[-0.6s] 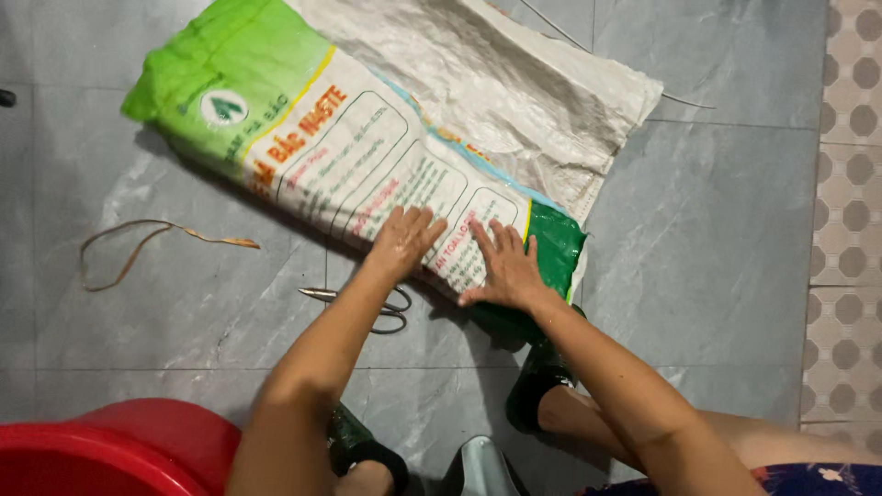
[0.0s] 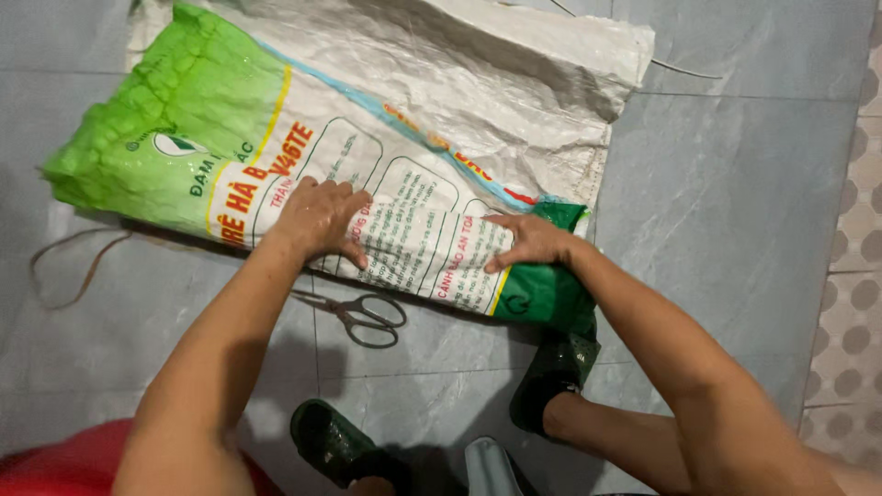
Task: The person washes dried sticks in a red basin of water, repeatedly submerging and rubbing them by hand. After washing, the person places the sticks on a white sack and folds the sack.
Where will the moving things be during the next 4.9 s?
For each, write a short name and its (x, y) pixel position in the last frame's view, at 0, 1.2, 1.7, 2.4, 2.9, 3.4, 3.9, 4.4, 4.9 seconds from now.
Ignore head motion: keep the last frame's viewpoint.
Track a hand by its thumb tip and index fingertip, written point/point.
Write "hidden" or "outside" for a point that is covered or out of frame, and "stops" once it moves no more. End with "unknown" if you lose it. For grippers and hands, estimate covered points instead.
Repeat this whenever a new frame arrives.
green and white printed woven sack: (361, 172) (348, 189) (352, 169) (347, 118) (385, 224) (377, 197) (386, 178) (375, 174) (379, 168)
thin pale bamboo strip: (659, 65) (659, 65) (659, 65) (659, 65) (659, 65) (659, 65) (574, 25) (454, 120) hidden
left hand: (361, 269)/(366, 203) (366, 277)/(363, 203) (371, 220)/(357, 154) (377, 181)/(362, 110) (406, 269)/(385, 218) (420, 237)/(403, 149) (423, 206)/(404, 120) (414, 196)/(398, 119) (422, 186)/(380, 108)
right hand: (491, 272)/(481, 222) (512, 259)/(485, 196) (514, 254)/(506, 168) (529, 150)/(541, 104) (535, 195)/(540, 163) (534, 105)/(541, 85) (551, 40)/(556, 34) (421, 139)/(395, 122) (521, 122)/(514, 121)

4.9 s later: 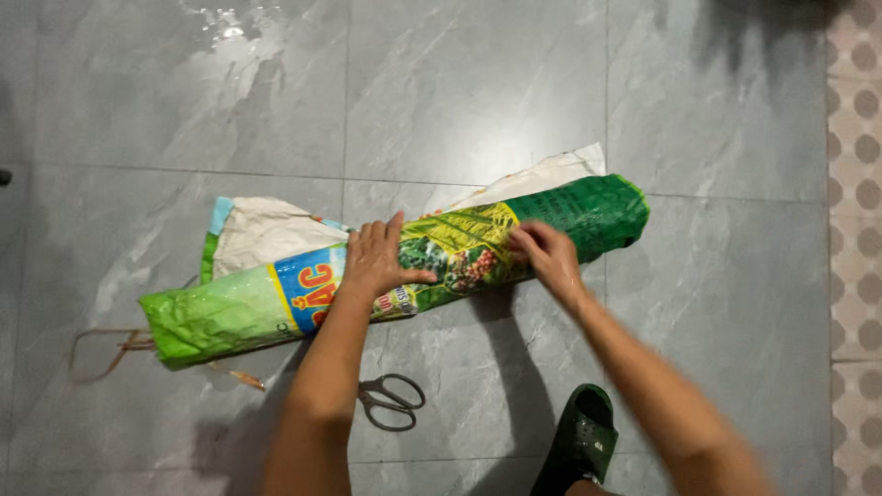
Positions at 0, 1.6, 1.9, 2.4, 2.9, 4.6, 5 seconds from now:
green and white printed woven sack: (397, 265) hidden hidden outside outside outside outside
black-handled metal scissors: (372, 397) (372, 397) (372, 397) (306, 366) (281, 368) outside outside

